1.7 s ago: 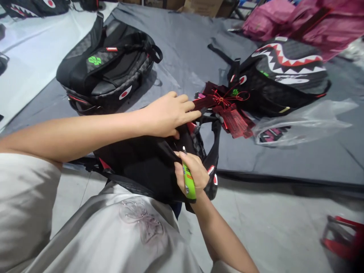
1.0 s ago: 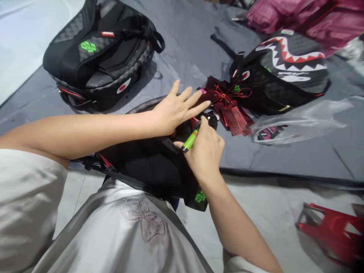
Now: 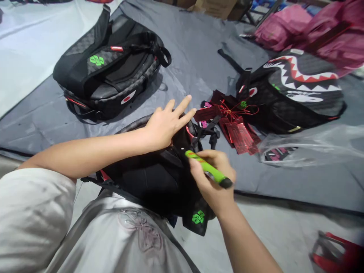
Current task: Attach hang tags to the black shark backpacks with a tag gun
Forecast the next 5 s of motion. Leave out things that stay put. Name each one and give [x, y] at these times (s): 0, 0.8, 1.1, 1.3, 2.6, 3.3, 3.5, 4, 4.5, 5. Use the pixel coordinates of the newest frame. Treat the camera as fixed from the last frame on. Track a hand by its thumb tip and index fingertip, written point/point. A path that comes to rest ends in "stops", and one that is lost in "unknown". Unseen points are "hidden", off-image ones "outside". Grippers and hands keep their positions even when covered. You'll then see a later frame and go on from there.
black checkered shark backpack: [156, 173] [157, 174] [155, 174] [155, 173] [154, 170] [152, 172] [147, 174] [146, 178] [146, 174] [147, 172]
green pen-shaped tool: [208, 168] [186, 162] [184, 162] [184, 160] [183, 160] [190, 164] [182, 166] [175, 115] [167, 105] [170, 113]
left hand: [171, 140]/[197, 111] [168, 137]/[189, 106] [168, 136]/[188, 106] [170, 135]/[188, 107] [169, 131]/[187, 107] [162, 140]/[191, 108] [151, 139]/[184, 105] [149, 132]/[168, 100] [147, 131]/[162, 94] [145, 127]/[163, 100]
right hand: [193, 161]/[198, 155] [179, 161]/[174, 155] [178, 162]/[173, 156] [177, 161]/[172, 155] [175, 157]/[175, 153] [180, 160]/[181, 155] [172, 162]/[172, 157] [152, 141]/[165, 114] [152, 132]/[157, 107] [162, 126]/[164, 108]

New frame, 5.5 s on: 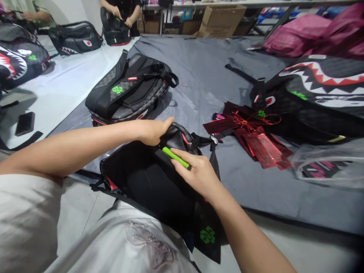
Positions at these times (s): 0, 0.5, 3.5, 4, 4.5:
black checkered shark backpack: [159, 186] [159, 187] [204, 177] stops
green pen-shaped tool: [175, 157] [170, 155] hidden [302, 249] [273, 235]
thin-framed eyeglasses: hidden hidden hidden [231, 213] [208, 206]

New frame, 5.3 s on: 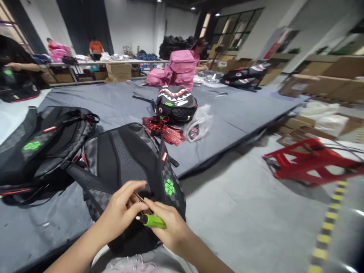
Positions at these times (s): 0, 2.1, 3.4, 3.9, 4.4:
green pen-shaped tool: [154, 221] outside hidden hidden [272, 97]
thin-framed eyeglasses: [139, 206] outside hidden hidden hidden
right hand: [150, 225]/[140, 203] outside unknown

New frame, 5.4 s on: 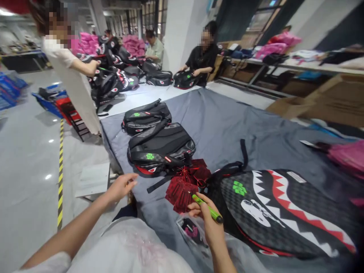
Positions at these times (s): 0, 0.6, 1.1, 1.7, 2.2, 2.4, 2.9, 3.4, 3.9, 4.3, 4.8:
black checkered shark backpack: [161, 148] [157, 147] [150, 148] [120, 154] [123, 157] [122, 154] [120, 151] [119, 153] [113, 148] [116, 151] [119, 152]
green pen-shaped tool: [206, 207] [153, 177] [147, 181] [136, 185] [170, 165] [175, 166] [170, 163] [125, 151] [118, 148] [122, 145] [130, 143]
small black and pink card: hidden hidden hidden [165, 161] [165, 161] [168, 161] [162, 158] [122, 137] [114, 133] [118, 131] hidden
left hand: [135, 180]/[137, 175] [173, 148]/[180, 149] [170, 146]/[177, 142] [128, 148]/[129, 142] [131, 144]/[132, 141] [128, 144]/[129, 142] [125, 145]/[126, 143] [126, 145]/[127, 143] [122, 139]/[125, 134] [124, 136]/[127, 134] [123, 135]/[126, 126]
right hand: [201, 200]/[196, 194] [153, 175]/[156, 170] [147, 173]/[154, 172] [133, 180]/[138, 180] [166, 163]/[171, 167] [168, 167]/[172, 169] [167, 160]/[168, 163] [129, 149]/[128, 144] [122, 145]/[122, 141] [124, 142]/[125, 140] [131, 144]/[129, 144]

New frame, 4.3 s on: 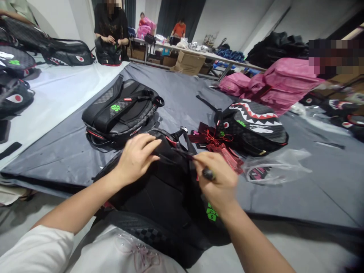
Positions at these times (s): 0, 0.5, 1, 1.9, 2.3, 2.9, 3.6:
black checkered shark backpack: [162, 199] [160, 194] [160, 193] [162, 195] [162, 193] [162, 188] [157, 175]
green pen-shaped tool: [208, 174] [168, 161] [160, 156] [145, 151] [143, 154] [179, 173] [190, 179]
left hand: [157, 158]/[161, 148] [142, 159]/[137, 138] [137, 157]/[134, 144] [137, 157]/[135, 144] [136, 157]/[135, 144] [141, 155]/[138, 144] [143, 154]/[137, 142]
right hand: [197, 163]/[190, 159] [174, 161]/[167, 164] [162, 155]/[149, 148] [147, 151]/[144, 150] [145, 152]/[142, 149] [184, 165]/[179, 167] [192, 169]/[186, 172]

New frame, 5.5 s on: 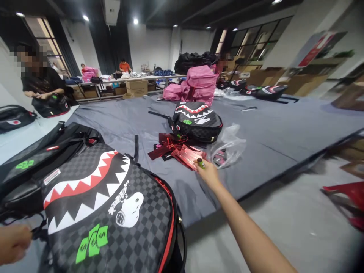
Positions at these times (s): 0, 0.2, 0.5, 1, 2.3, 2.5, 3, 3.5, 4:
green pen-shaped tool: [201, 163] [187, 147] [183, 150] [209, 156] outside outside outside outside outside
red hang tag with barcode label: hidden hidden [183, 167] [179, 161] outside outside outside outside outside
right hand: [193, 161]/[190, 161] [186, 151]/[182, 150] [184, 153]/[180, 151] [193, 153]/[194, 154] outside/[137, 250] outside/[136, 263] outside/[147, 271] outside outside

